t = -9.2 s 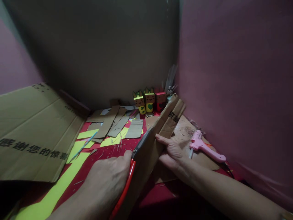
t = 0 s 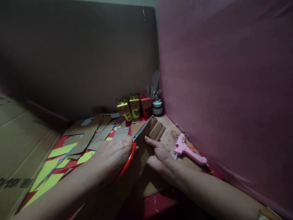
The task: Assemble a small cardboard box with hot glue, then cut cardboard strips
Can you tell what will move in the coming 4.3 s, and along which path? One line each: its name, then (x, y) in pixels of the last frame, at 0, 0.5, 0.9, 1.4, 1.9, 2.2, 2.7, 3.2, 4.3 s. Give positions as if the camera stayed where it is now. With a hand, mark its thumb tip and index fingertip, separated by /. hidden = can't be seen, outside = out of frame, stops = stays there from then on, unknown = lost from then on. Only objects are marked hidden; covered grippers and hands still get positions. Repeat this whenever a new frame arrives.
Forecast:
red-handled scissors: (135, 141) (137, 139) (138, 138) (134, 137) (115, 142) (122, 153) (130, 151) (130, 151) (134, 145)
long printed cardboard strip: (139, 161) (138, 162) (137, 164) (134, 164) (135, 162) (135, 162) (137, 163) (138, 163) (137, 167)
left hand: (127, 157)/(128, 150) (130, 153)/(130, 146) (136, 145)/(135, 146) (137, 141)/(132, 145) (124, 146)/(121, 145) (126, 154)/(122, 162) (129, 154)/(123, 158) (123, 161)/(123, 159) (134, 149)/(128, 154)

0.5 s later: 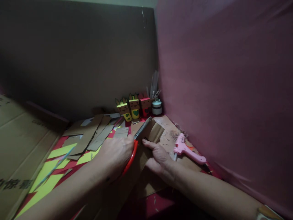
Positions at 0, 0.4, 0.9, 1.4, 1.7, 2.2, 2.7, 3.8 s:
red-handled scissors: (136, 139) (138, 138) (134, 138) (115, 143) (122, 154) (130, 152) (130, 151) (134, 145)
left hand: (130, 154)/(130, 146) (136, 145)/(134, 146) (136, 142)/(132, 145) (124, 146)/(121, 146) (126, 154)/(122, 162) (129, 154)/(123, 158) (123, 161)/(123, 159) (134, 150)/(127, 155)

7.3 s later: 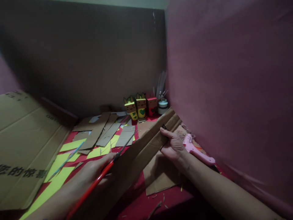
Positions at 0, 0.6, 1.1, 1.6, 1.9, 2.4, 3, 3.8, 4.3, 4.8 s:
red-handled scissors: hidden (128, 143) (110, 145) (88, 167) (88, 175) (103, 175) (100, 196) (109, 194) (114, 192) (115, 193)
long printed cardboard strip: (136, 158) (145, 142) (142, 146) (149, 142) (147, 138) (144, 129) (146, 127) (147, 128) (147, 130) (147, 131)
right hand: (158, 129)/(162, 127) (147, 143)/(144, 134) (152, 138)/(151, 134) (154, 135)/(154, 133) (143, 146)/(145, 137) (125, 168)/(124, 158) (130, 162)/(131, 149) (131, 164)/(131, 152) stops

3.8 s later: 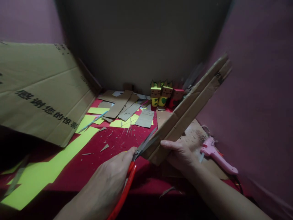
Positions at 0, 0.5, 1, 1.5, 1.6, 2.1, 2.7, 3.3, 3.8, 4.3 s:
red-handled scissors: (134, 160) (134, 160) (135, 161) (136, 159) (137, 158) (138, 157) (136, 157) (138, 158) stops
left hand: (131, 162)/(140, 157) (123, 165)/(135, 155) (121, 167)/(133, 157) (123, 167)/(133, 161) (123, 166)/(133, 160) (128, 164)/(134, 164) (130, 165)/(136, 162) (130, 165)/(133, 166) (128, 166)/(135, 163) (136, 166)/(139, 165)

